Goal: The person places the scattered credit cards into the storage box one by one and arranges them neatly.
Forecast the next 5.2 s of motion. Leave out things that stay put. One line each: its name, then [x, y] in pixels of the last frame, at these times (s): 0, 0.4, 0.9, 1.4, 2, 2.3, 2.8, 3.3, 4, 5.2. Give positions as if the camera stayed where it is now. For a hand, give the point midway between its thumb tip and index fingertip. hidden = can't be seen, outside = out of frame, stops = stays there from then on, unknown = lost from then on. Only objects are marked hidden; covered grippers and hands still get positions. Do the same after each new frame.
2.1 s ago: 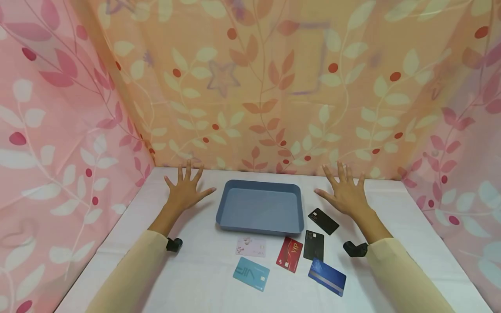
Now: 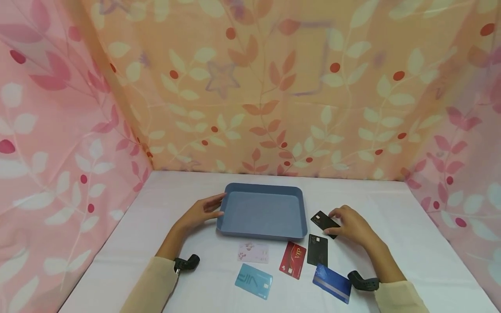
black credit card: [326, 224] [326, 224] [325, 223] [325, 222] [328, 216] [328, 210] [323, 207] [313, 209] [297, 208] [273, 202]
right hand: [327, 228] [329, 229] [330, 228] [331, 225] [336, 213] [337, 207] [332, 203] [322, 204] [304, 202] [278, 197]

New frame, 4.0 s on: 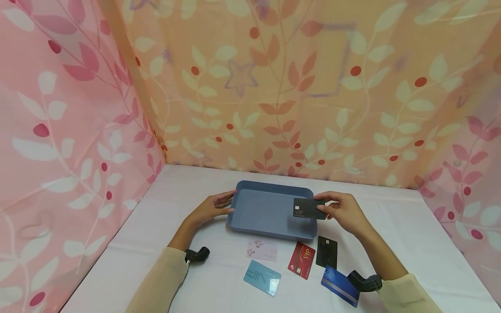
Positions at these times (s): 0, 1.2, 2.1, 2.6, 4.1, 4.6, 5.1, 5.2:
black credit card: [309, 209] [286, 202] [270, 198] [260, 200] [250, 199] stops
right hand: [317, 203] [290, 197] [274, 192] [264, 194] [255, 196] stops

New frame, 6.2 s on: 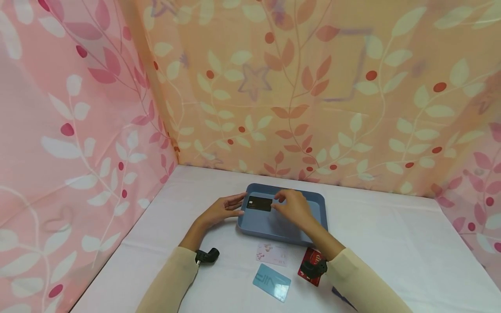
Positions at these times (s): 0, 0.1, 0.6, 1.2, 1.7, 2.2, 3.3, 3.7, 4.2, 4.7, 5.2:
dark blue credit card with silver stripe: [338, 294] [338, 294] [338, 294] [338, 294] [338, 294] [338, 294] [355, 296] stops
right hand: [272, 203] [274, 205] [283, 216] [302, 227] [319, 235] [332, 249] [350, 288] [352, 293] stops

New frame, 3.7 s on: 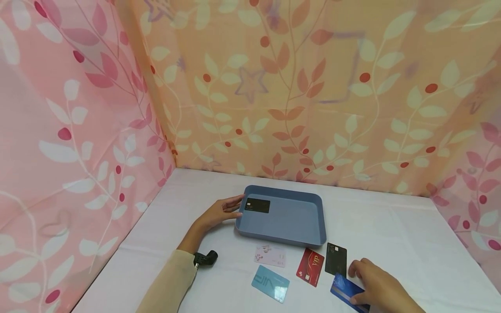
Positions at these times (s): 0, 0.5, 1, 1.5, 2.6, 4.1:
dark blue credit card with silver stripe: [349, 294] [349, 293] [350, 291] [350, 291] [351, 286] [344, 252]
right hand: [350, 292] [349, 295] [350, 293] [349, 292] [349, 286] [352, 248]

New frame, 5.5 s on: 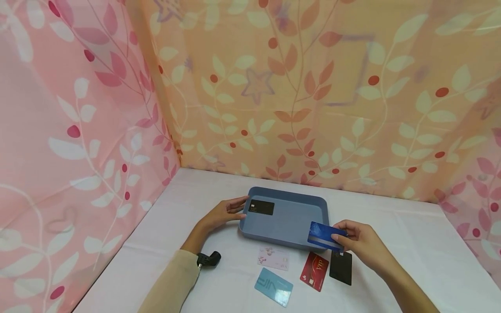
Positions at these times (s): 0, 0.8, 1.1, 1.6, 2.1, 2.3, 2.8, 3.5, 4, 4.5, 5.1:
dark blue credit card with silver stripe: [327, 237] [317, 228] [311, 225] [306, 216] [302, 211] [300, 209] [296, 206] [292, 208] [288, 208] stops
right hand: [331, 236] [323, 225] [320, 222] [316, 217] [314, 209] [312, 207] [307, 203] [301, 204] [297, 206] stops

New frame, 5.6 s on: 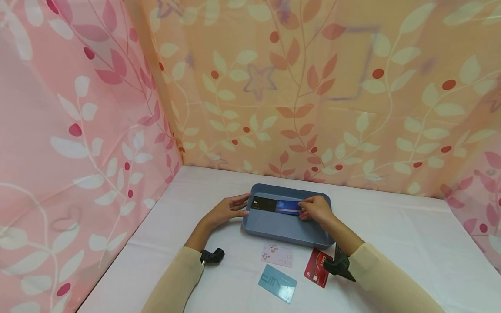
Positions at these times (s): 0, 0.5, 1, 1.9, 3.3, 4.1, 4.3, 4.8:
right hand: [299, 206] [299, 206] [299, 205] [304, 202] [339, 223] [343, 232] [344, 235] [343, 245]

